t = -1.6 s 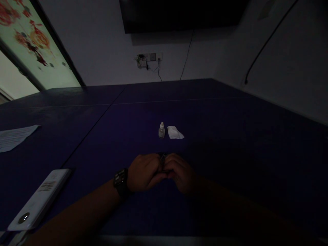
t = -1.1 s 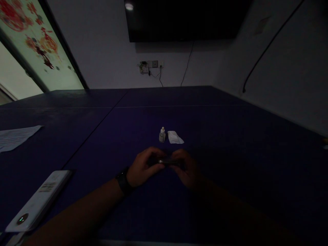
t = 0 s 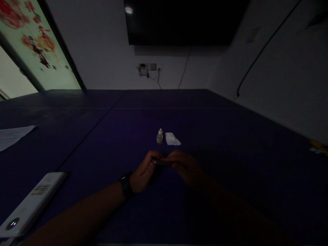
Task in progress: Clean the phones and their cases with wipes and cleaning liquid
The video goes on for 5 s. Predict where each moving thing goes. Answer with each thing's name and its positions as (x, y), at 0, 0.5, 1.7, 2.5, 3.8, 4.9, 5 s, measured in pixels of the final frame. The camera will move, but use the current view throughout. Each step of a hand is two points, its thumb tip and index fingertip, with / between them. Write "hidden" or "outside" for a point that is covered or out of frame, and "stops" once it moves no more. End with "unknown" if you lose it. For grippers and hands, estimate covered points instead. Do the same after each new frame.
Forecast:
blue-gray smartphone: (163, 163) (161, 161) (157, 159) (163, 161) (160, 159) (162, 179) (164, 177)
patterned phone case with white lining: (163, 163) (161, 161) (157, 159) (164, 161) (160, 159) (162, 181) (164, 177)
left hand: (152, 164)/(162, 162) (148, 158)/(159, 160) (145, 155)/(156, 155) (164, 172)/(161, 145) (163, 169)/(158, 142) (164, 157)/(160, 157) (166, 159)/(160, 160)
right hand: (172, 166)/(160, 162) (170, 168)/(163, 162) (168, 162)/(164, 163) (165, 173)/(162, 150) (164, 170)/(163, 161) (164, 159)/(163, 156) (167, 157)/(165, 153)

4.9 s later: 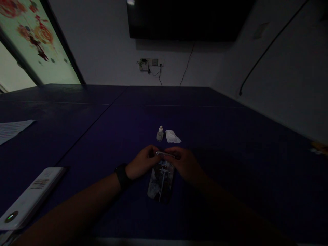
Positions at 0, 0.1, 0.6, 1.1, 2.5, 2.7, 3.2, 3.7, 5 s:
blue-gray smartphone: (161, 176) (163, 174) (166, 172) (168, 176) (168, 174) (167, 169) (161, 167) stops
patterned phone case with white lining: (161, 178) (163, 174) (166, 173) (168, 177) (170, 174) (170, 169) (163, 169) (166, 170) (167, 170)
left hand: (164, 154)/(159, 154) (165, 156)/(159, 158) (165, 158)/(162, 155) (166, 167)/(165, 167) (171, 180)/(177, 155) (168, 177)/(170, 152) (164, 159)/(163, 148) unknown
right hand: (164, 156)/(163, 153) (167, 155)/(165, 151) (169, 156)/(169, 155) (175, 165)/(172, 164) (173, 179)/(172, 179) (176, 183)/(178, 163) (161, 177)/(161, 147) (162, 174)/(159, 151) (160, 180)/(158, 151)

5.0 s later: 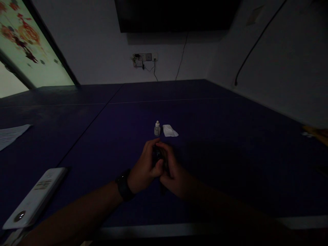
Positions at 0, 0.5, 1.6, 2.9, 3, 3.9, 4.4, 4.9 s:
blue-gray smartphone: (159, 161) (157, 165) (150, 168) (146, 158) (146, 158) (149, 164) stops
patterned phone case with white lining: (165, 162) (164, 164) (163, 159) (171, 151) (171, 153) (175, 159) stops
left hand: (164, 160)/(161, 140) (163, 167)/(159, 137) (159, 159)/(157, 136) (145, 147)/(151, 138) (146, 147)/(151, 139) (148, 152)/(152, 148) (147, 146)/(151, 147) (158, 150)/(153, 149)
right hand: (159, 172)/(155, 145) (158, 178)/(156, 143) (159, 181)/(161, 144) (174, 156)/(171, 140) (173, 155)/(173, 139) (179, 152)/(178, 147) (179, 151)/(179, 143) (187, 139)/(185, 135)

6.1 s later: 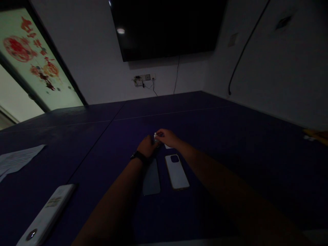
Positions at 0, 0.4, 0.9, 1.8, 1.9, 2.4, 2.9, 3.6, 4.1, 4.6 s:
white dropper cap: (156, 135) (156, 135) (158, 129) (171, 127) (170, 127) (170, 130) (170, 130) (165, 122) (157, 131) (157, 135)
right hand: (154, 137)/(155, 136) (155, 139)/(154, 136) (158, 131)/(156, 130) (170, 124)/(170, 126) (169, 125)/(169, 126) (169, 127)/(169, 129) (168, 127)/(169, 130) (165, 121)/(163, 122) (156, 129)/(155, 130) (156, 136)/(155, 136)

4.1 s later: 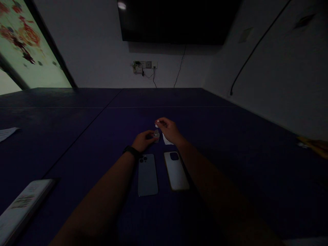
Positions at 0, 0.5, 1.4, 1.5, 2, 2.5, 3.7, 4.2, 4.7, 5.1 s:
white wipe: (168, 140) (168, 140) (168, 140) (168, 140) (166, 139) (166, 139) (182, 134) (180, 142) (182, 145) (185, 148)
left hand: (158, 139)/(157, 135) (156, 143)/(156, 136) (138, 125)/(143, 129) (138, 126)/(143, 130) (142, 127)/(145, 133) (142, 128)/(145, 133) (171, 151)/(165, 152) (171, 136)/(173, 144) (172, 143)/(172, 147) (170, 146)/(169, 149)
right hand: (156, 123)/(155, 123) (155, 130)/(154, 130) (171, 132)/(171, 130) (170, 135)/(170, 133) (163, 137)/(164, 135) (165, 134)/(166, 130) (181, 132)/(180, 132) (172, 150)/(170, 142) (175, 141)/(171, 145) (178, 140)/(174, 136)

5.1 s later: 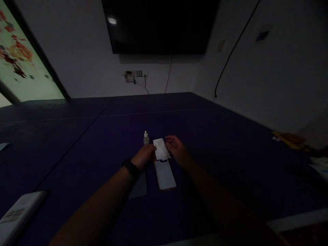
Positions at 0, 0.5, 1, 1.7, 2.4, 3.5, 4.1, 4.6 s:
white wipe: (161, 149) (161, 155) (163, 154) (163, 153) (164, 141) hidden (160, 145) (161, 145)
white dropper cap: (146, 134) (146, 134) (146, 134) (146, 134) (146, 134) (156, 133) (140, 122) (140, 126)
left hand: (158, 149)/(158, 152) (159, 152)/(158, 156) (165, 153)/(164, 158) (165, 161)/(165, 154) (147, 134)/(145, 131) (156, 130)/(156, 130) (140, 120)/(140, 119) (140, 124)/(140, 124)
right hand: (166, 143)/(163, 139) (164, 150)/(160, 148) (165, 144)/(163, 145) (163, 147)/(165, 150) (167, 139)/(171, 141) unknown

